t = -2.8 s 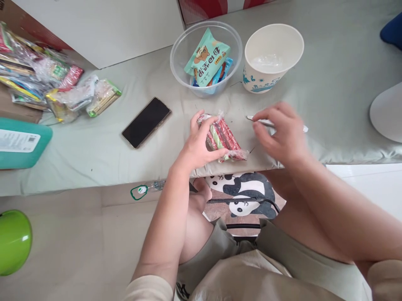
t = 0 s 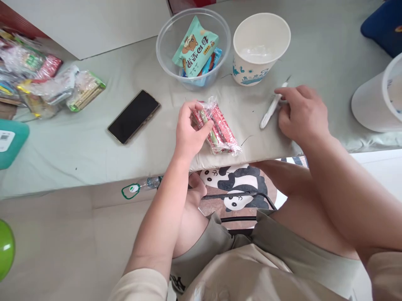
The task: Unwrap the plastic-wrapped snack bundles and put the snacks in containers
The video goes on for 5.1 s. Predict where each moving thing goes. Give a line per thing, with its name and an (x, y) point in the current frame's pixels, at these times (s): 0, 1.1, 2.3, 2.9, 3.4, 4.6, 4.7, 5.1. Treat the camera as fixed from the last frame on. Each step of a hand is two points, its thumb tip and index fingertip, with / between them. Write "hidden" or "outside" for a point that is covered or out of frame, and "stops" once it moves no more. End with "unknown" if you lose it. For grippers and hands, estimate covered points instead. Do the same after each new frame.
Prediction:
bunch of red and green snack sticks: (215, 128) (205, 129) (212, 126) (217, 136) (220, 140) (220, 135) stops
clear plastic wrap: (217, 130) (204, 130) (217, 129) (223, 139) (225, 141) (240, 128) (235, 133) (231, 135)
left hand: (216, 119)/(202, 109) (152, 93)/(162, 115) (188, 130)/(193, 111) (198, 118)/(206, 115) (208, 102)/(208, 89) (227, 126)/(225, 120) (228, 128)/(225, 118) (204, 123)/(209, 113)
right hand: (285, 108)/(275, 90) (255, 140)/(248, 149) (255, 104)/(252, 119) (245, 122)/(249, 136) (225, 114)/(222, 113) (269, 91)/(262, 79) (243, 118)/(231, 115) (236, 139)/(246, 147)

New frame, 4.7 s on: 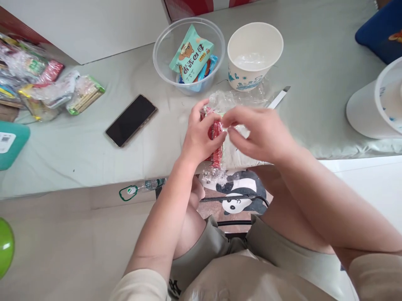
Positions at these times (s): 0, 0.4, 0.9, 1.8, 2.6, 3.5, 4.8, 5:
bunch of red and green snack sticks: (215, 140) (213, 140) (213, 139) (212, 148) (212, 148) (212, 148) (197, 148) (177, 142)
clear plastic wrap: (230, 138) (226, 141) (228, 142) (226, 144) (205, 148) (210, 145) stops
left hand: (223, 133)/(220, 123) (200, 128)/(205, 118) (219, 173)/(213, 167) (209, 161)/(200, 157) (150, 140)/(148, 135) (163, 104)/(164, 114) (205, 150)/(210, 134) (189, 138)/(182, 119)
right hand: (237, 125)/(225, 121) (231, 145)/(241, 152) (230, 165)/(225, 144) (229, 166)/(225, 143) (230, 167)/(226, 144) (231, 139)/(230, 128) (231, 135)/(219, 115) (230, 137)/(218, 118)

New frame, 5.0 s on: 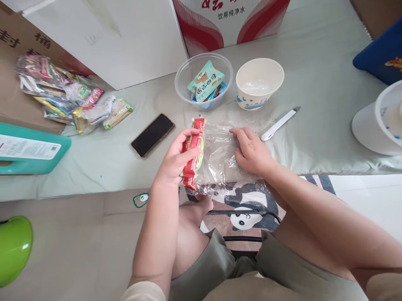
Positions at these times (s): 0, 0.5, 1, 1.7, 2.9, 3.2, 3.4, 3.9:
bunch of red and green snack sticks: (193, 153) (199, 108) (204, 71) stops
clear plastic wrap: (220, 159) (220, 159) (220, 159) (217, 154) (204, 153) (204, 155) (205, 157) (212, 150)
right hand: (239, 149)/(228, 132) (237, 148)/(226, 134) (234, 148)/(225, 135) (241, 137)/(240, 123) (229, 163)/(214, 150) (229, 163)/(213, 150) (231, 162)/(215, 149) (241, 146)/(234, 130)

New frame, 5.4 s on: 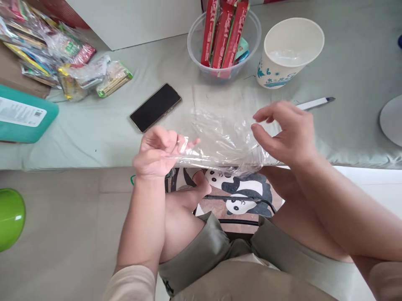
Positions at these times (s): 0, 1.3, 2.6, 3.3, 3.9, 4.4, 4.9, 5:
clear plastic wrap: (221, 134) (245, 126) (244, 142) (238, 136) (242, 114) (237, 128) (225, 132) (223, 134)
left hand: (175, 149)/(164, 148) (207, 147)/(202, 155) (144, 136)/(174, 122) (174, 109)/(176, 102) (189, 100)/(192, 108) (184, 116)/(183, 119) stops
right hand: (255, 125)/(250, 124) (311, 100)/(296, 100) unknown

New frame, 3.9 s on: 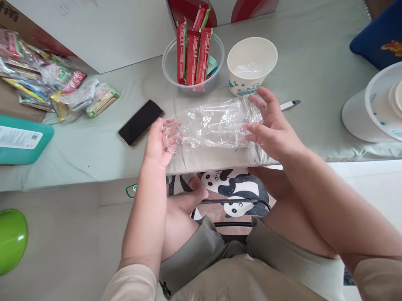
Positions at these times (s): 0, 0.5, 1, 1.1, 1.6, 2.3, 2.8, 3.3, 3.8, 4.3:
clear plastic wrap: (215, 124) (213, 136) (203, 141) (203, 142) (203, 147) (190, 161) (198, 128) (206, 125) (205, 127) (202, 126)
left hand: (166, 117)/(172, 121) (165, 130)/(165, 132) (167, 127)/(167, 130) (166, 129)/(167, 131) (170, 139)/(158, 130) (161, 158)/(138, 137) (186, 135)/(193, 133) (186, 127)/(187, 128) (196, 134)/(193, 136) (193, 127)/(185, 126)
right hand: (245, 123)/(254, 90) (255, 121)/(259, 97) (217, 151)/(205, 139) (215, 152)/(207, 137) (221, 151)/(220, 142) (196, 161)/(184, 137) (203, 135)/(210, 133) (214, 131)/(221, 131) (207, 139)/(214, 138) (204, 141)/(213, 142)

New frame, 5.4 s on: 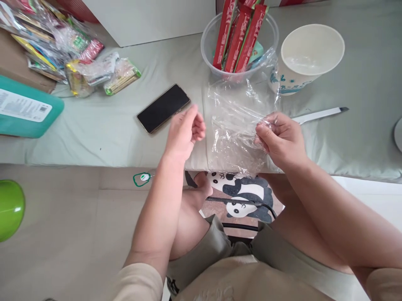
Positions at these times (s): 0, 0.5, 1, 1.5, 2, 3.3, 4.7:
clear plastic wrap: (242, 120) (250, 121) (277, 128) (267, 124) (258, 135) (270, 152) (256, 123)
left hand: (213, 105)/(204, 126) (215, 110)/(218, 116) (246, 123)/(213, 89) (237, 112)/(228, 103) (246, 143)/(229, 106) (247, 160)/(224, 111) (219, 104)/(228, 114)
right hand: (250, 125)/(260, 131) (267, 116)/(273, 124) (311, 138)/(300, 140) (300, 136)/(295, 142) (294, 127)/(297, 102) (311, 152)/(336, 103) (264, 133)/(272, 135)

